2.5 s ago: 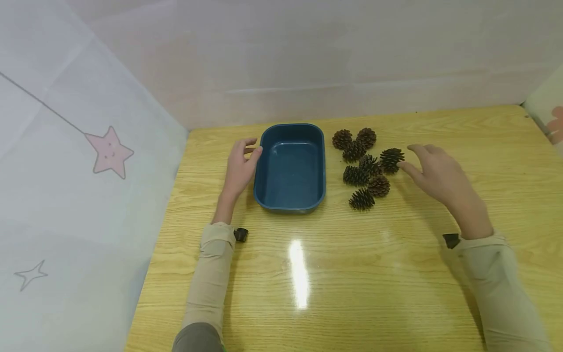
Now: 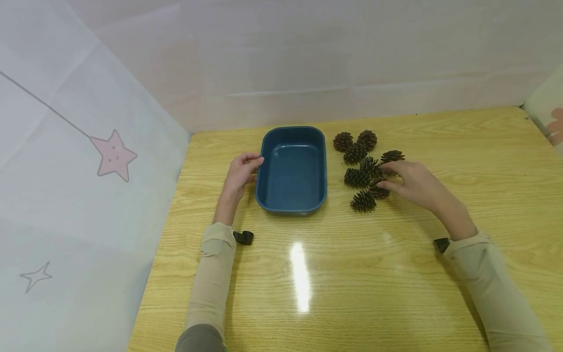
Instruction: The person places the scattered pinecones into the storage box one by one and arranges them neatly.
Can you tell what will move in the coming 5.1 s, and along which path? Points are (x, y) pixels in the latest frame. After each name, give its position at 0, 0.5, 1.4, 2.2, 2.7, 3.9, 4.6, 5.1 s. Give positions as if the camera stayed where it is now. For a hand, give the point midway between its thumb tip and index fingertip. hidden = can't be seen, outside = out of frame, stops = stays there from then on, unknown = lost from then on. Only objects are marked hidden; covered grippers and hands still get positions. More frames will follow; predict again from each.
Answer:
brown pinecone: (379, 191) (379, 191) (379, 187) (381, 185) (382, 187) (382, 179) (383, 172) (382, 170)

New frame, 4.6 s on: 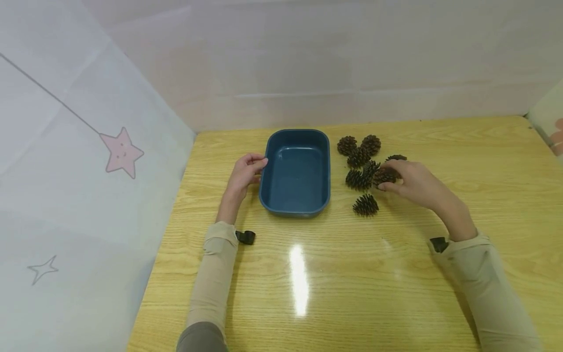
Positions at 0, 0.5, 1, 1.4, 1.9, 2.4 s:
brown pinecone: (386, 176) (386, 174) (386, 172) (384, 170) (378, 164) (370, 162)
right hand: (372, 176) (371, 175) (370, 173) (369, 169) (362, 163) (356, 162)

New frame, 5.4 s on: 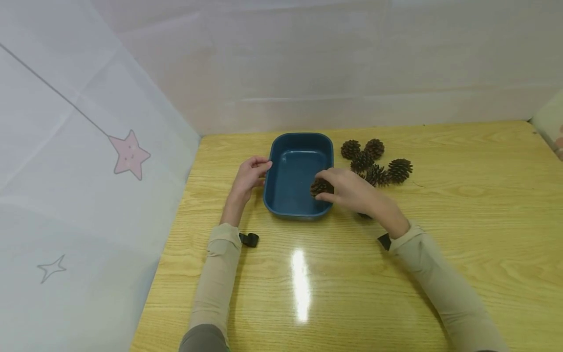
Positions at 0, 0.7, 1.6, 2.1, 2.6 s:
brown pinecone: (321, 188) (314, 195) (312, 201) stops
right hand: (309, 189) (301, 195) (299, 203) (299, 203) (316, 181)

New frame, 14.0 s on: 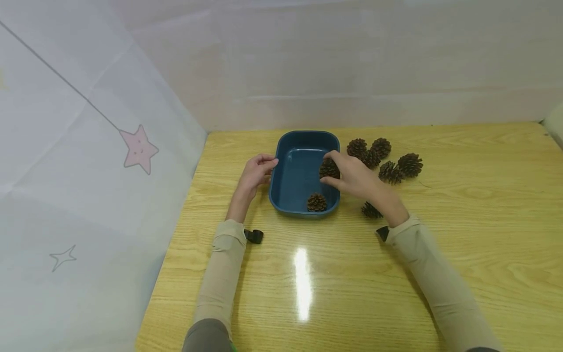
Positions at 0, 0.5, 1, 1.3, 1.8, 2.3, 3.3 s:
dark greenish-brown pinecone: (330, 169) (325, 176) (324, 180) (323, 183) stops
right hand: (315, 171) (311, 176) (311, 180) (313, 183) (313, 185) (313, 185) (343, 161)

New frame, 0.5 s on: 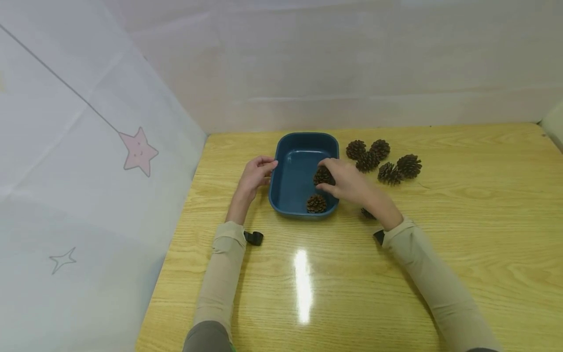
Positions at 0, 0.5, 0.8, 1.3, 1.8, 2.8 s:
dark greenish-brown pinecone: (325, 177) (323, 181) (323, 184) stops
right hand: (310, 177) (311, 182) (312, 185) (312, 186) (312, 186) (342, 162)

